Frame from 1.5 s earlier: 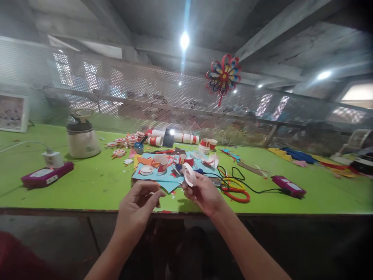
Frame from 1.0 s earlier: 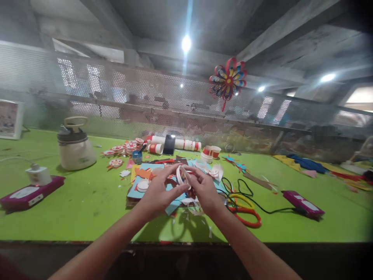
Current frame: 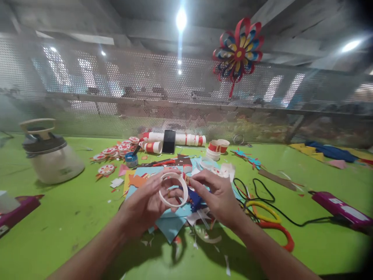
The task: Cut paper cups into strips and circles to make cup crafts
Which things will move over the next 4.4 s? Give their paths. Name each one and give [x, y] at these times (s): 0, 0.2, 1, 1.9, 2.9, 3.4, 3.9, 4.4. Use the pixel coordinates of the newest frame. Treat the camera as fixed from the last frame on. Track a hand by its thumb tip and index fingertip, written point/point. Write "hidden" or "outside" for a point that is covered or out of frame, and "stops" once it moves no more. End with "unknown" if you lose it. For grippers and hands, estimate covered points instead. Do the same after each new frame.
white paper ring: [174, 190] [177, 195] [183, 211] [177, 202] [175, 193] [179, 194] [176, 196] [173, 190]
left hand: [164, 180]/[178, 173] [168, 184]/[180, 173] [177, 196]/[185, 181] [171, 183]/[184, 189] [183, 199]/[175, 173] [184, 205]/[181, 175] [178, 190]/[183, 176] [175, 192]/[175, 171]
right hand: [191, 182]/[190, 187] [187, 191]/[179, 181] [182, 192]/[186, 201] [193, 186]/[195, 190] [190, 188]/[188, 174] [188, 195]/[186, 175] [184, 203]/[175, 184] [190, 196]/[184, 179]

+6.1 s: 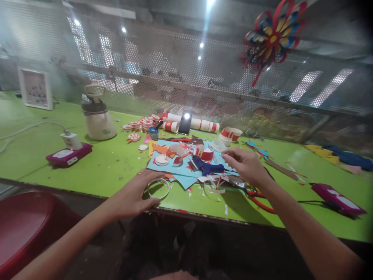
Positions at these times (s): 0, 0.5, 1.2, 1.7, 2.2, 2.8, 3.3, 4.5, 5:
white paper ring: [158, 189] [171, 189] [163, 180] [132, 181] [134, 169] [137, 180] [146, 190] [150, 184] [184, 189]
curved red and white cup-wall piece: [177, 155] [177, 155] [183, 151] [157, 189] [154, 189] [151, 189] [144, 184] [193, 128] [211, 144]
left hand: [159, 199]/[167, 177] [170, 199]/[180, 179] [160, 191]/[165, 168] [129, 183]/[131, 159] [136, 168]/[132, 152] [140, 184]/[134, 166] [150, 194]/[148, 176] [150, 192]/[156, 171] [177, 197]/[194, 179]
right hand: [225, 157]/[222, 156] [210, 151]/[210, 153] [183, 145]/[186, 151] [149, 162]/[155, 171] unknown

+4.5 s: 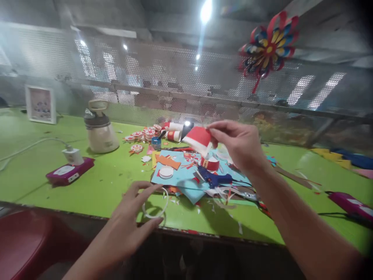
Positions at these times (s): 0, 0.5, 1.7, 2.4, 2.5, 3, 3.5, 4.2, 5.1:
white paper ring: [155, 202] [192, 207] [199, 166] [201, 163] [200, 163] [225, 140] [231, 146] hidden hidden
curved red and white cup-wall piece: [198, 139] [215, 153] stops
left hand: [156, 212]/[162, 187] [185, 216]/[202, 195] [198, 178]/[199, 151] [198, 176]/[194, 150] [198, 175]/[193, 150] [181, 156]/[180, 153] [171, 156]/[163, 167] [160, 133]/[156, 137] [163, 138]/[161, 135]
right hand: [210, 133]/[206, 131] [217, 138]/[217, 135] [207, 164]/[208, 172] [208, 164]/[210, 171] [207, 165]/[208, 172] [227, 145]/[225, 147] [230, 148]/[231, 146] [213, 158]/[212, 159] [169, 169]/[170, 170]

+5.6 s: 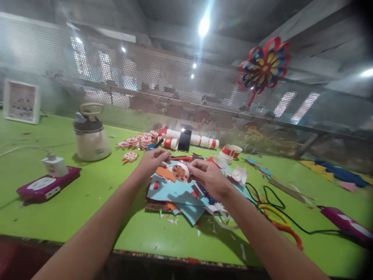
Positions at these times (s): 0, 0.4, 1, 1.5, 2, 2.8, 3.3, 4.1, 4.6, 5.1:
red and white patterned paper disc: [180, 172] [195, 169] [192, 173] [170, 163] [134, 177] [134, 182] stops
red and white paper cup: hidden hidden hidden hidden hidden hidden hidden [202, 147] [232, 147] [230, 157]
short stack of red and white paper cups: [170, 144] [170, 144] [170, 144] [170, 144] [170, 144] [170, 144] [170, 143] [191, 146] [184, 150] hidden
left hand: [172, 153]/[173, 157] [194, 176]/[194, 156] [199, 185]/[196, 163] [180, 169]/[173, 159] [141, 179]/[137, 173] [135, 174]/[133, 163] [131, 170]/[129, 157] [193, 157]/[195, 134] [188, 154]/[186, 145] unknown
right hand: [186, 166]/[189, 173] [206, 163]/[202, 168] [204, 166]/[200, 170] [246, 157]/[241, 155] [230, 157]/[227, 158] unknown

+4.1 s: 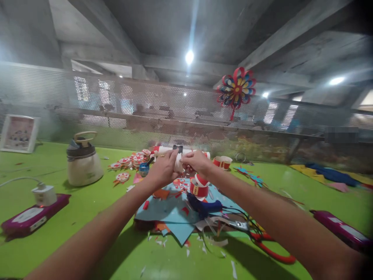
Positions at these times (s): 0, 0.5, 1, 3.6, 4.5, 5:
red and white paper cup: [188, 162] [213, 160] [213, 170] [180, 165] [162, 164] [165, 166]
large scissors with red and yellow handles: [259, 236] [259, 236] [259, 236] [278, 220] [198, 199] [201, 201]
left hand: [180, 172]/[180, 151] [178, 170]/[176, 161] unknown
right hand: [178, 158]/[178, 158] [218, 160]/[218, 165] [221, 172]/[220, 177] [282, 239]/[253, 207] [203, 207]/[187, 203] [203, 208]/[191, 204]

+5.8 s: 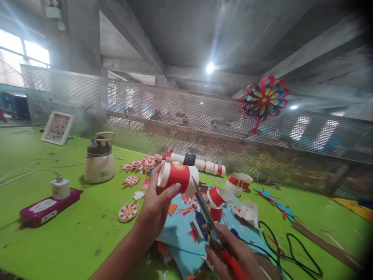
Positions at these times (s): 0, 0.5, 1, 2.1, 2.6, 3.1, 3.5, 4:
red and white paper cup: [178, 178] [182, 181] [184, 179] [179, 173] [182, 178] [179, 187] stops
large scissors with red and yellow handles: [216, 236] [220, 240] [223, 238] [221, 235] [222, 245] [222, 250] [221, 255] [221, 254]
left hand: [178, 184]/[166, 161] [168, 178]/[171, 163] [170, 177]/[173, 161] [183, 182]/[167, 163] [178, 177]/[175, 166] [171, 174]/[177, 168] [176, 178]/[174, 164] [175, 176]/[176, 166]
right hand: [206, 248]/[200, 230] [212, 244]/[205, 233] [214, 243]/[209, 231] [211, 238]/[208, 223] [215, 251]/[206, 234] unknown

